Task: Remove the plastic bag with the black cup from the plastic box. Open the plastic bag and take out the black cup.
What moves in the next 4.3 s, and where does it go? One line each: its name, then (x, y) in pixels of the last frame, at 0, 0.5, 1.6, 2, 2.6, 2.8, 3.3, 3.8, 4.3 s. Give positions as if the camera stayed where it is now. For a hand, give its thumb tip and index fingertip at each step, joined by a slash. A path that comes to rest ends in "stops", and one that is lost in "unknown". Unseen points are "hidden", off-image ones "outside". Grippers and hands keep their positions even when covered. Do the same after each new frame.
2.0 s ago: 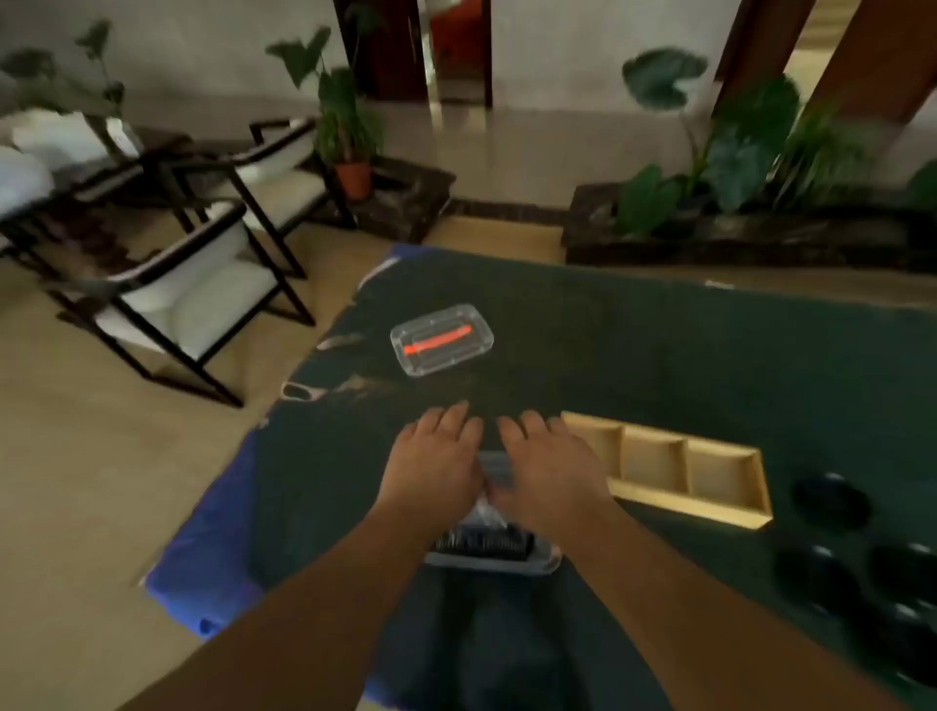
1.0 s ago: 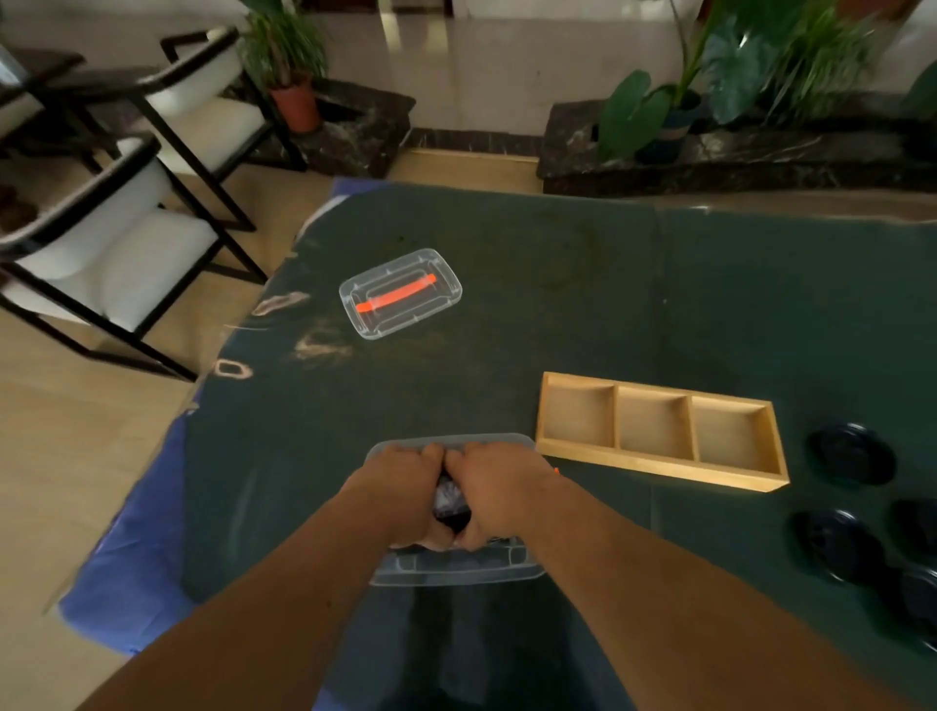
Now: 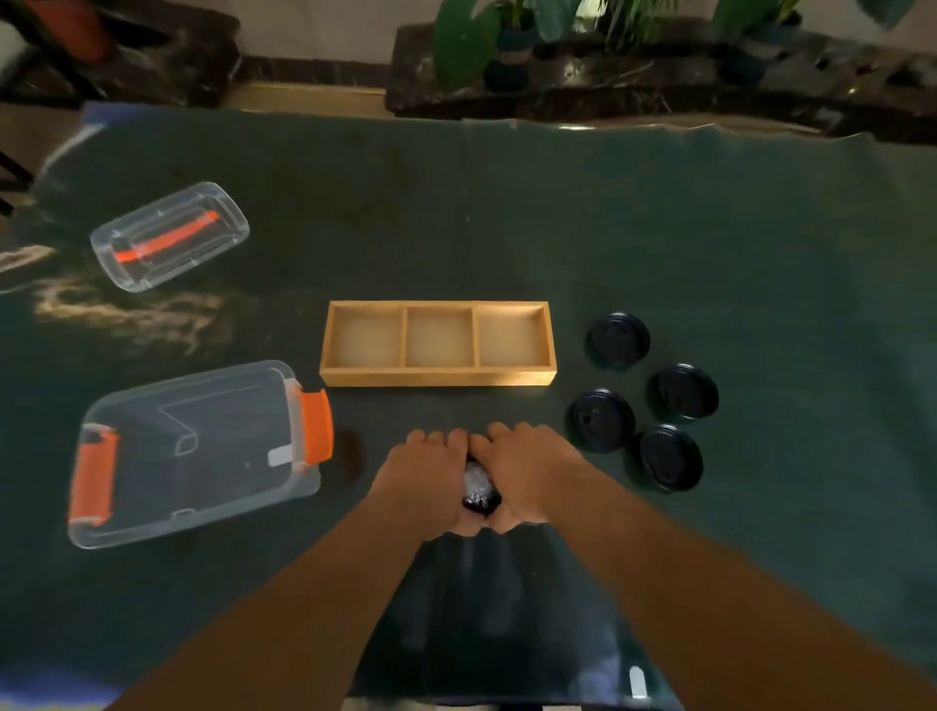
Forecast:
clear plastic bag: (479, 485) (476, 489) (510, 488) (512, 477) (520, 478) (526, 476) (522, 485) (490, 505) (463, 516)
stack of black cup lids: (480, 494) (486, 464) (494, 475) (495, 447) (482, 472) (488, 473) (473, 486) (484, 479) (550, 432)
left hand: (481, 522)/(459, 448) (461, 488)/(470, 438) (418, 437)/(425, 459) (439, 437)/(440, 473) (451, 438)/(454, 461) (471, 439)/(472, 462) (419, 441)/(456, 455) (423, 452)/(426, 474) (374, 469)/(376, 485)
right hand: (490, 522)/(479, 452) (463, 476)/(492, 483) (592, 441)/(596, 436) (485, 498)/(485, 475) (475, 544)/(460, 418) (479, 519)/(478, 436) (495, 476)/(488, 435) (484, 476)/(482, 461) (569, 417)/(510, 422)

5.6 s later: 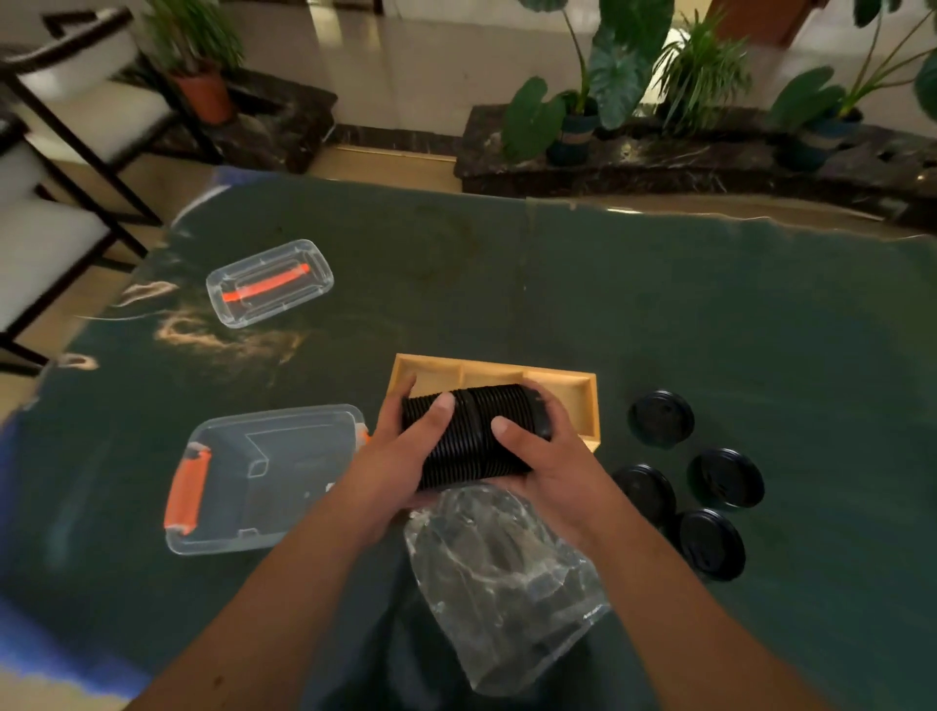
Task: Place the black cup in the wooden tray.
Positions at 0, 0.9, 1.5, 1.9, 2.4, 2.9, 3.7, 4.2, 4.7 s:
stack of black cup lids: (474, 432) (327, 367) (424, 362) (422, 372) (455, 382) (539, 387) (571, 400) stops
stack of black cup lids: hidden (407, 376) (416, 378) (422, 380) (429, 382) stops
stack of black cup lids: hidden hidden hidden (511, 386) (509, 397) (486, 396) stops
black cup lid: (643, 495) (643, 495) (643, 495) (643, 495) (643, 495) (643, 495) (639, 489) (585, 481) (607, 479)
black cup lid: (710, 544) (710, 544) (710, 544) (710, 544) (710, 544) (710, 544) (710, 544) (710, 544) (646, 487)
left hand: (452, 401)/(424, 371) (340, 369)/(333, 341) (444, 394)/(420, 331) (447, 385)/(438, 344) (472, 378)/(470, 366) (530, 392)/(533, 393) (562, 426)/(555, 433) (576, 475)/(584, 467) (606, 472)/(615, 469)
right hand: (490, 427)/(507, 391) (398, 404)/(415, 346) (421, 347)/(430, 345) (470, 367)/(500, 351) (492, 413)/(516, 349) (510, 414)/(548, 347) (602, 514)/(623, 502) (601, 534)/(612, 514) (638, 530)/(644, 523)

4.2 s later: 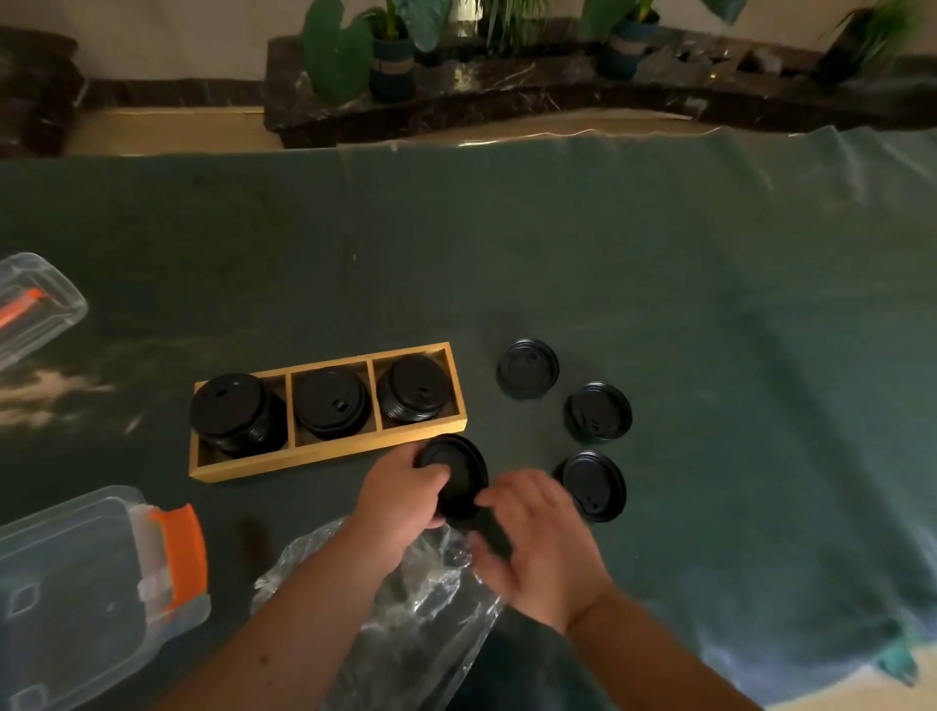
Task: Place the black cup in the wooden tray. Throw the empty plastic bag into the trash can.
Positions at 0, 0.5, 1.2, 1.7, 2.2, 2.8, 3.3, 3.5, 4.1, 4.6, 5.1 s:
clear plastic bag: (410, 616) (410, 616) (410, 616) (410, 616) (410, 616) (410, 616) (410, 616) (410, 616) (410, 616) (426, 619) (201, 315)
black cup lid: (451, 475) (469, 464) (484, 453) (458, 442) (447, 433) (450, 384) hidden hidden hidden hidden hidden
black cup lid: (591, 485) (515, 460) (494, 447) (464, 435) (450, 427) (452, 380) hidden hidden hidden hidden hidden
black cup lid: (597, 412) (597, 412) (594, 408) (470, 429) (450, 424) (455, 377) hidden hidden hidden hidden hidden
black cup lid: (527, 368) (527, 368) (527, 368) (527, 368) (487, 368) (462, 372) (424, 361) (416, 361) (406, 376) (392, 400) hidden
left hand: (441, 470)/(448, 457) (473, 455)/(482, 448) (476, 449)/(480, 425) (456, 438)/(456, 419) (441, 433)/(447, 407) (417, 367)/(425, 383) (409, 369)/(391, 343) (403, 370)/(391, 351) (399, 385)/(381, 375) (330, 501)/(316, 484) outside
right hand: (477, 531)/(485, 503) (516, 511)/(520, 501) (593, 436)/(596, 430) (491, 467)/(481, 453) (494, 411)/(496, 409) (446, 390)/(469, 354) (430, 349)/(434, 344) (420, 353)/(430, 346) (411, 365)/(424, 365) (360, 562)/(394, 522) (230, 246)/(241, 253)

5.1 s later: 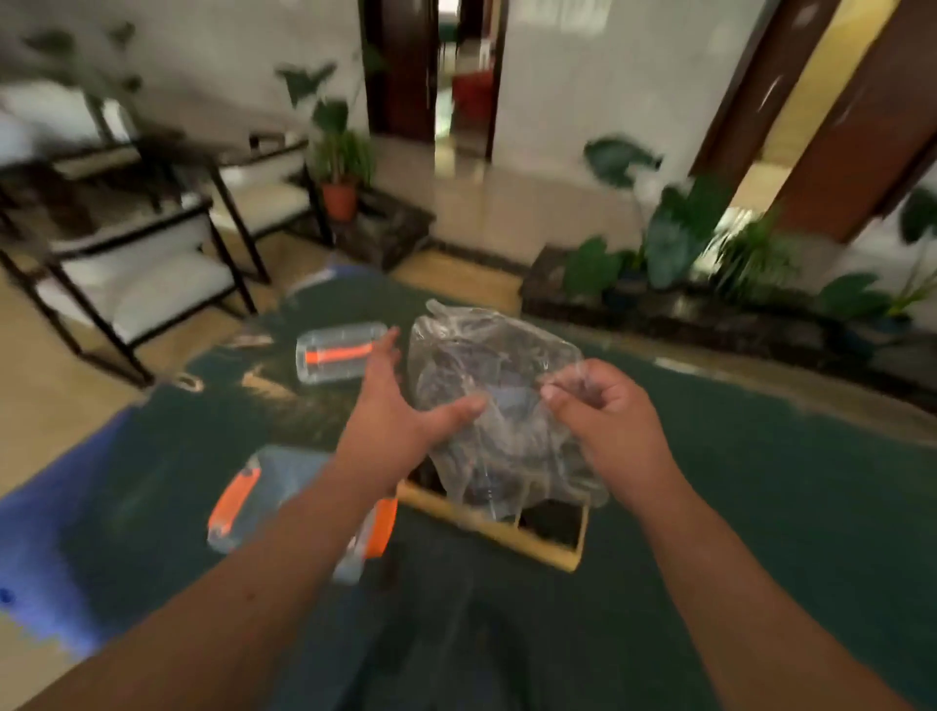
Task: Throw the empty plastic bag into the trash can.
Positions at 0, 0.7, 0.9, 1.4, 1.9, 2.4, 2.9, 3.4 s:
clear plastic bag: (498, 410) hidden hidden hidden hidden hidden hidden outside

